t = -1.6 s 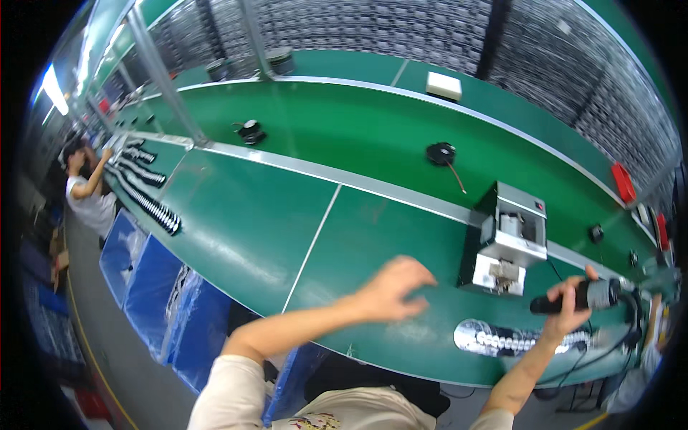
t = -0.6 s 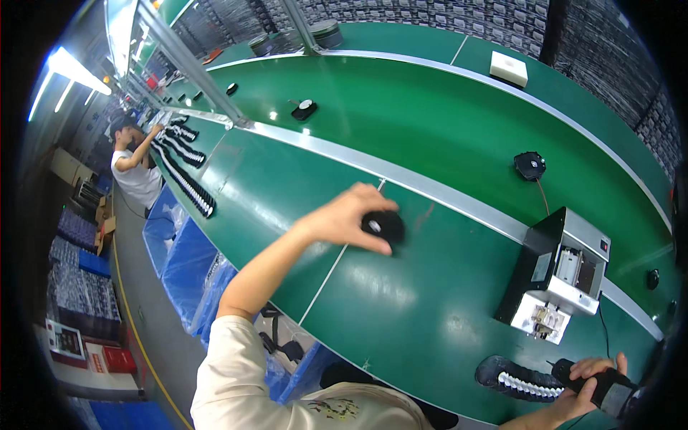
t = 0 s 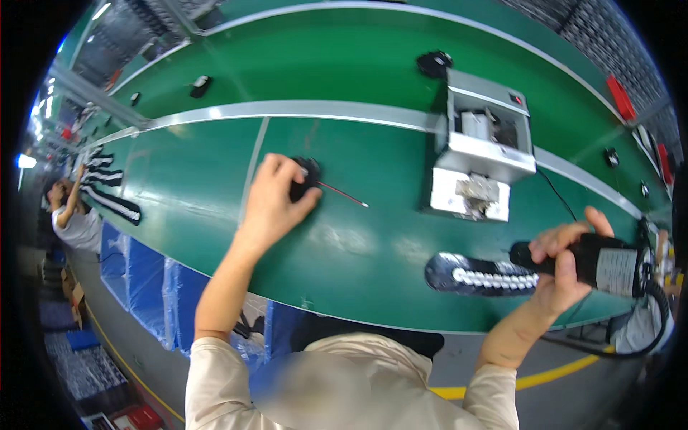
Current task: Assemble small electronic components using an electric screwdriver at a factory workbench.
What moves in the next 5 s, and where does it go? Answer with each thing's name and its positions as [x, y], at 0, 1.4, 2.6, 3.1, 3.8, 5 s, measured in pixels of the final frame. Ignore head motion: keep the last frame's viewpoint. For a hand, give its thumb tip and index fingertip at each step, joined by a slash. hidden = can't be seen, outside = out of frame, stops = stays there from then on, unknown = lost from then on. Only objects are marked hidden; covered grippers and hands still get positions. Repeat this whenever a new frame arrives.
black electric screwdriver: [586, 262] [581, 262] [558, 199] [515, 262] [564, 223] [502, 316]
black component with red wire: [303, 177] [448, 263] [426, 257] [423, 259] stops
left hand: [313, 199]/[298, 181] [424, 292]/[446, 285] [423, 290]/[433, 285] [421, 291]/[436, 285] [423, 289]/[433, 285] [418, 292]/[431, 286]
right hand: [561, 254]/[591, 202] [574, 274]/[605, 198] [541, 192]/[557, 140] [478, 262]/[519, 229] [560, 218]/[593, 157] [459, 308]/[499, 284]

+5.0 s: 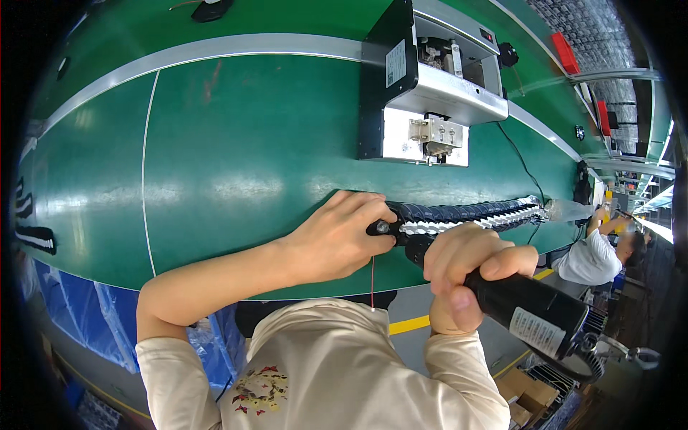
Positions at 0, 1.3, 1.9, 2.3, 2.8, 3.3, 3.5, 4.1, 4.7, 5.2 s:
black electric screwdriver: [505, 296] [566, 244] [571, 258] [574, 253] [568, 247] [583, 200] [583, 164] [533, 242] [503, 264] [571, 159]
black component with red wire: [380, 226] outside stops
black component with red wire: [212, 9] outside [327, 158] [405, 230] [410, 229] [405, 232] [394, 231] [377, 225] stops
left hand: [370, 253]/[385, 245] [279, 9]/outside [269, 153]/[272, 141] [350, 241]/[367, 233] [370, 252]/[398, 245] [390, 252]/[397, 247] [381, 252]/[386, 247] [372, 252]/[387, 245] [368, 254]/[385, 246] [375, 251]/[385, 245]
right hand: [450, 289]/[496, 259] [530, 259]/[586, 201] [539, 278]/[589, 211] [546, 268]/[584, 193] [545, 258]/[582, 177] [574, 197]/[604, 121] [563, 147]/[585, 84] [502, 245]/[542, 186] [436, 259]/[483, 224] [553, 135]/[585, 95]

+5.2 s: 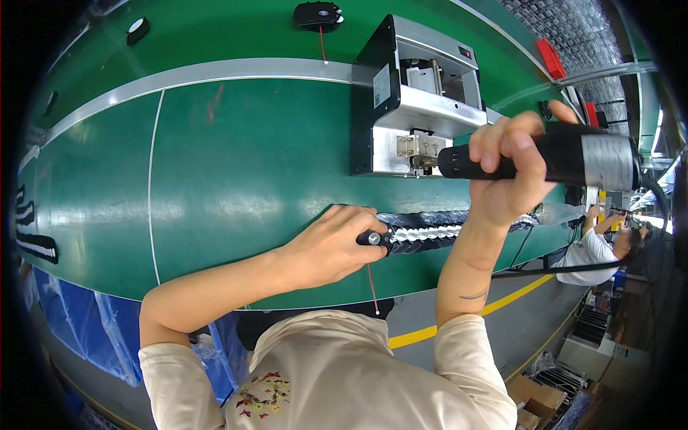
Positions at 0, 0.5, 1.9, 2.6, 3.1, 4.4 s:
black electric screwdriver: [543, 157] [505, 252] [558, 235] [556, 226] [554, 228] [560, 199]
black component with red wire: [371, 235] [369, 235] [302, 62] [354, 10] stops
black component with red wire: [138, 30] [138, 30] [138, 30] outside [269, 176] [407, 239]
left hand: [370, 260]/[379, 254] [365, 262]/[378, 254] [282, 100]/[285, 60] outside/[195, 4] [235, 152]/[235, 151] [377, 259]/[389, 248]
right hand: [523, 137]/[553, 96] [478, 250]/[522, 200] [537, 238]/[582, 186] [512, 214]/[548, 172] [526, 228]/[553, 175] [533, 191]/[559, 131]

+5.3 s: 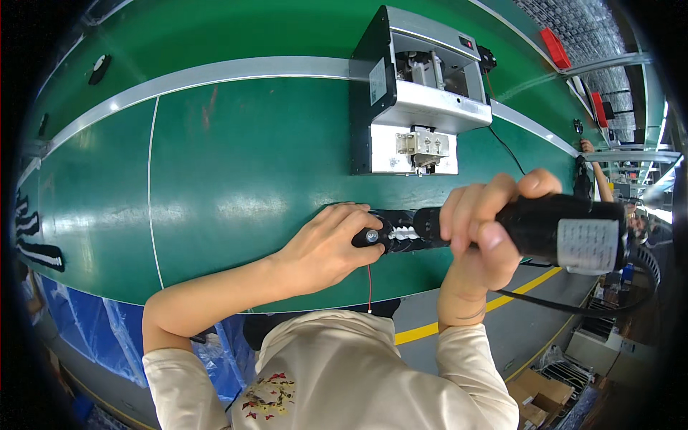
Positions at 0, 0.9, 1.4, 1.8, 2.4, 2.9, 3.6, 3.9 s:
black electric screwdriver: [527, 228] [540, 221] [543, 150] [506, 261] [558, 161] [527, 215] [484, 294] [482, 286]
right hand: [485, 226]/[532, 175] [500, 218]/[548, 150] [512, 137]/[541, 90] [473, 262]/[521, 204] [547, 140]/[572, 95] [501, 203]/[544, 154] [421, 282]/[475, 257] [415, 278]/[465, 245]

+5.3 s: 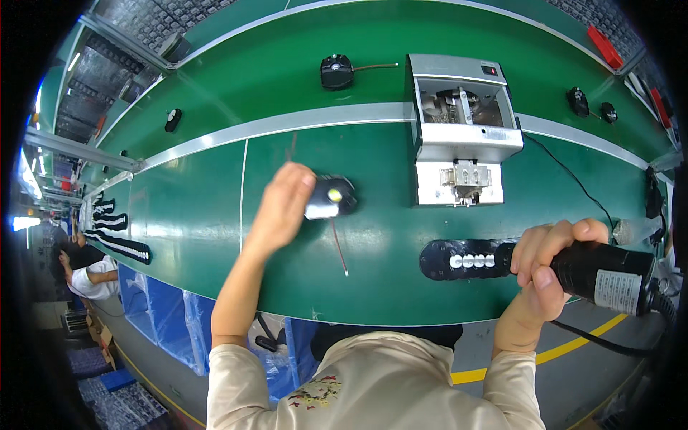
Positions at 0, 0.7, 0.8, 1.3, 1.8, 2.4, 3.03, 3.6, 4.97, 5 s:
black electric screwdriver: [581, 270] [581, 260] [584, 261] [584, 253] [574, 174] [529, 255] [501, 267] [566, 166] [497, 294] [500, 293]
black component with red wire: [328, 197] [429, 262] [434, 263] [437, 262] [419, 260] [414, 260] stops
left hand: [305, 175]/[306, 179] [419, 281]/[427, 275] [424, 282]/[436, 275] [432, 284]/[438, 279] [422, 284]/[428, 280] [418, 285]/[430, 280] [414, 286]/[428, 280] [424, 284]/[429, 279] [413, 291]/[431, 280] [413, 290]/[431, 279]
right hand: [537, 271]/[583, 221] [536, 262]/[574, 196] [536, 264]/[575, 197] [549, 254]/[586, 185] [530, 162]/[558, 96] [498, 250]/[539, 185] [446, 262]/[481, 228] [538, 151]/[560, 94] [444, 295]/[485, 259] [458, 301]/[500, 251]

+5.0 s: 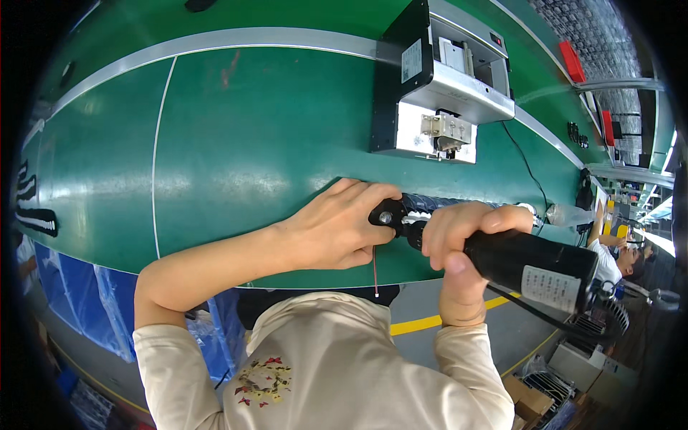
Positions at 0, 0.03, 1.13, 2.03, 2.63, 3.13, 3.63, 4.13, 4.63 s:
black electric screwdriver: [505, 259] [513, 259] [570, 230] [577, 228] [599, 199] [573, 136] [577, 191] [568, 132] [575, 130]
black component with red wire: [385, 215] [385, 216] outside stops
black component with red wire: [200, 4] [200, 4] outside [436, 228] [435, 224] [407, 215] [392, 211] stops
left hand: [367, 249]/[389, 237] [367, 248]/[388, 236] outside [375, 240]/[396, 232] [388, 243]/[400, 235] [379, 239]/[380, 235] [377, 239]/[385, 234] stops
right hand: [440, 258]/[490, 221] [461, 266]/[511, 215] [561, 243]/[582, 178] [552, 238]/[564, 163] [580, 190]/[610, 129] [533, 124]/[558, 79] [565, 181]/[599, 128] [533, 120]/[558, 79] [543, 122]/[563, 74]

